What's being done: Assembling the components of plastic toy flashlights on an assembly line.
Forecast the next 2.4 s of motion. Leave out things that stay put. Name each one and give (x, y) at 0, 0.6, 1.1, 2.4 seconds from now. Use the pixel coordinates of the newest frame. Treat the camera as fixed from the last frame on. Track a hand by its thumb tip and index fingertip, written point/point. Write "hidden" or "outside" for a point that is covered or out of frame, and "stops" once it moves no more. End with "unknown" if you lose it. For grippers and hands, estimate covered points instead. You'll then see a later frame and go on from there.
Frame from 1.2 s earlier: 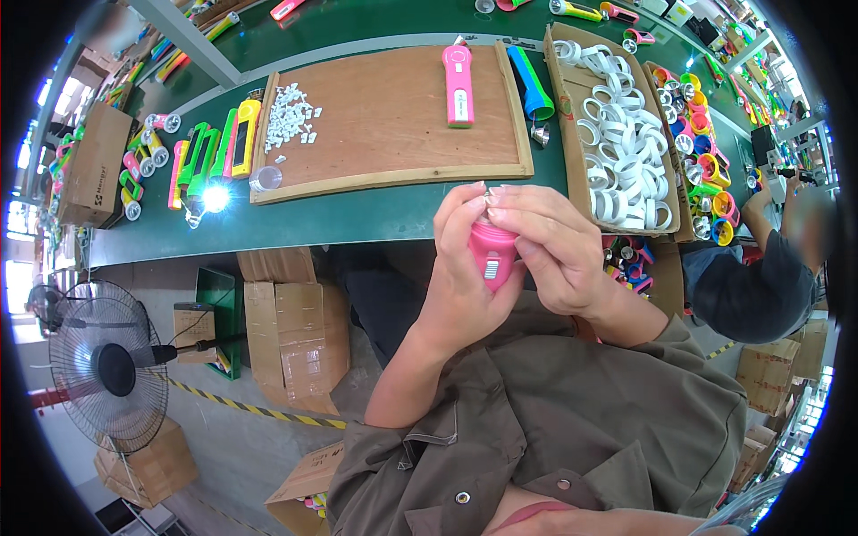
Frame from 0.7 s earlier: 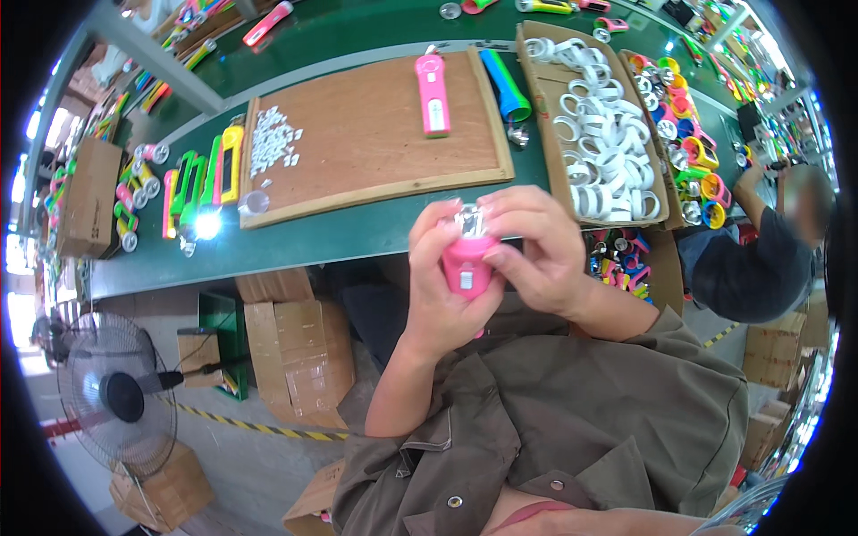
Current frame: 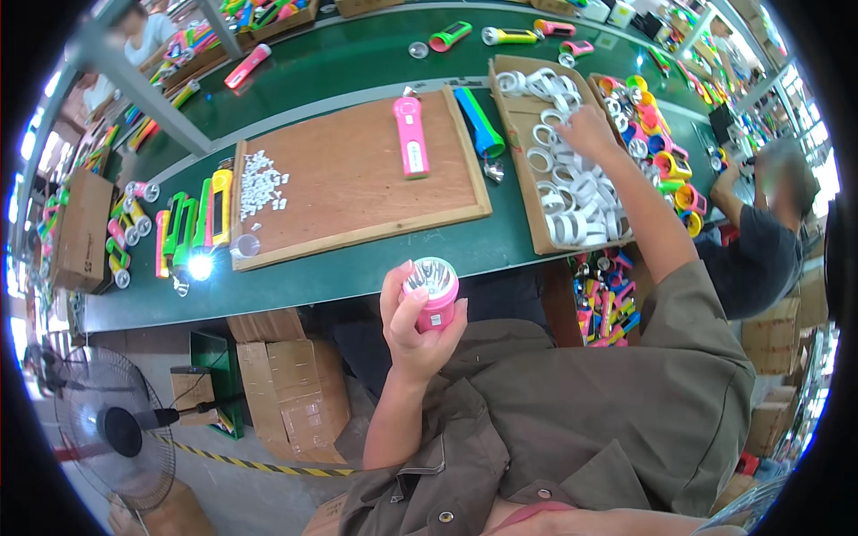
pink and green flashlight body: (433, 308) (436, 286) (431, 268) (437, 302)
silver reflector cup: (430, 277) (431, 248) hidden hidden
white plastic bezel ring: hidden (539, 103) (434, 237) (432, 215)
left hand: (461, 302)/(421, 288) (467, 276)/(421, 267) (466, 265)/(432, 253) (469, 325)/(470, 270)
right hand: (564, 122)/(573, 121) (543, 116)/(541, 102) (436, 279)/(399, 215) (432, 263)/(394, 202)

